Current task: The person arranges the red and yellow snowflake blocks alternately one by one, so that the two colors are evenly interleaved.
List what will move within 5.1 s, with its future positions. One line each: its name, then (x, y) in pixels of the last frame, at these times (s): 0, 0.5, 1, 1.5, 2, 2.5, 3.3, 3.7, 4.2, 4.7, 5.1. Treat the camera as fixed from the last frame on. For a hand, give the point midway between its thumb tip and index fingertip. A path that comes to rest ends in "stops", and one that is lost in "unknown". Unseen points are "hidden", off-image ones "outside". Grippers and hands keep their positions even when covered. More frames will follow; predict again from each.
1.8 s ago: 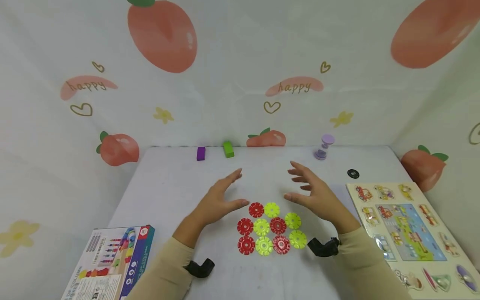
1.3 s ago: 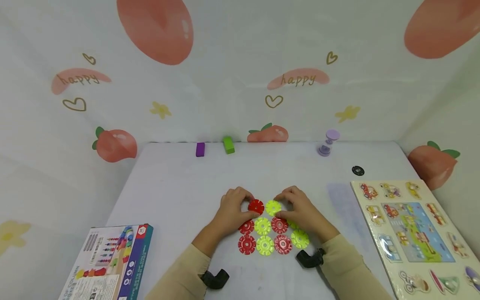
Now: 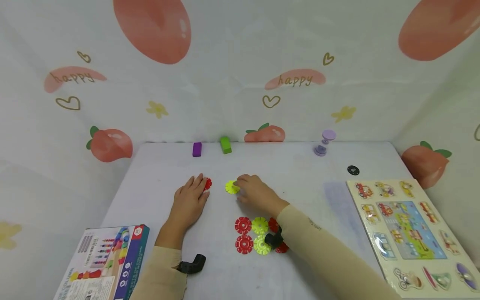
red snowflake block: (207, 183) (205, 184) (206, 183) (205, 184) (206, 184) hidden hidden hidden hidden hidden (197, 182)
yellow snowflake block: (232, 187) (222, 184) (216, 183) stops
right hand: (234, 193) (222, 198) (215, 199) (211, 201) (212, 200) (227, 172) (291, 207) (277, 226) (274, 225) (270, 224) (271, 223)

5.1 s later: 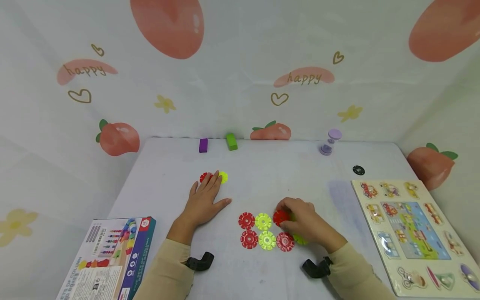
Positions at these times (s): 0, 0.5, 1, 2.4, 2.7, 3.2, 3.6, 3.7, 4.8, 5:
red snowflake block: (281, 217) (253, 186) (245, 179) (230, 176) stops
yellow snowflake block: (296, 217) (296, 217) (296, 217) (296, 217) (296, 217) (297, 217) (294, 213) (286, 207) (248, 176) (244, 175)
right hand: (276, 219) (253, 184) (244, 190) (277, 181) (303, 199) (296, 219) (293, 211) (286, 204) (246, 191) (242, 190)

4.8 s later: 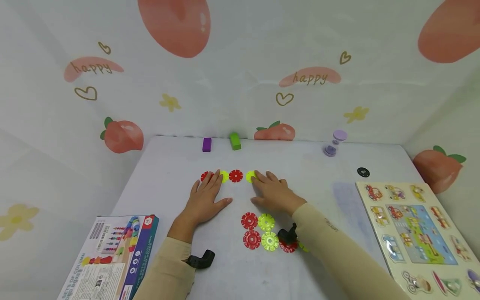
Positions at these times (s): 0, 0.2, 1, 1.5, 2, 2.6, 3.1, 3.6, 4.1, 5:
red snowflake block: (289, 245) (289, 245) (289, 245) (289, 245) (289, 245) (289, 245) (288, 244) (292, 231) (275, 186) (261, 174)

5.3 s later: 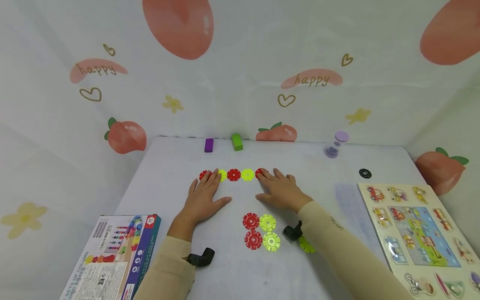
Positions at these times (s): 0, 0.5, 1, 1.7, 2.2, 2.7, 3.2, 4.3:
yellow snowflake block: (307, 245) (307, 245) (307, 245) (320, 243) (322, 250) (317, 245) (313, 239) (278, 173)
right hand: (256, 187) (255, 182) (297, 193) (305, 247) (317, 253) (309, 247) (307, 237) (277, 180)

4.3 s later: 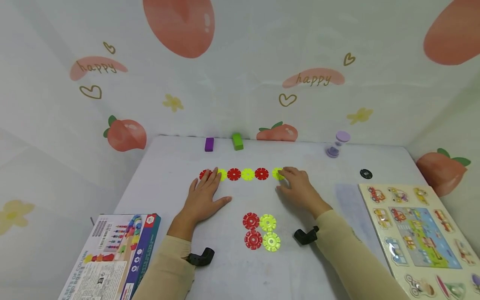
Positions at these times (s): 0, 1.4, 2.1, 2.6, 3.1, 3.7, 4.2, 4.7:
red snowflake block: (251, 221) (251, 221) (251, 221) (252, 222) (270, 193) (289, 174) (287, 173) (285, 172)
right hand: (277, 180) (266, 183) (252, 215) (250, 223) (270, 189) (293, 174) (281, 185) (280, 184)

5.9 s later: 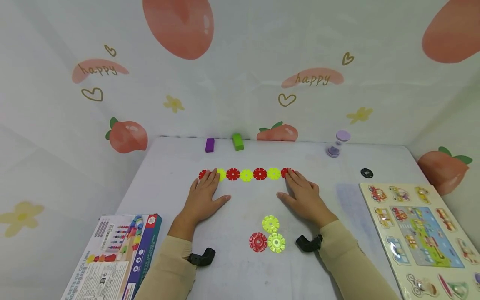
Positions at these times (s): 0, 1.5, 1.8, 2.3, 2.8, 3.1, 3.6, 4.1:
yellow snowflake block: (271, 224) (279, 211) (301, 180) (304, 173) stops
right hand: (280, 185) (278, 207) (302, 178) (306, 176) (300, 180) (295, 182) (294, 182) (296, 179)

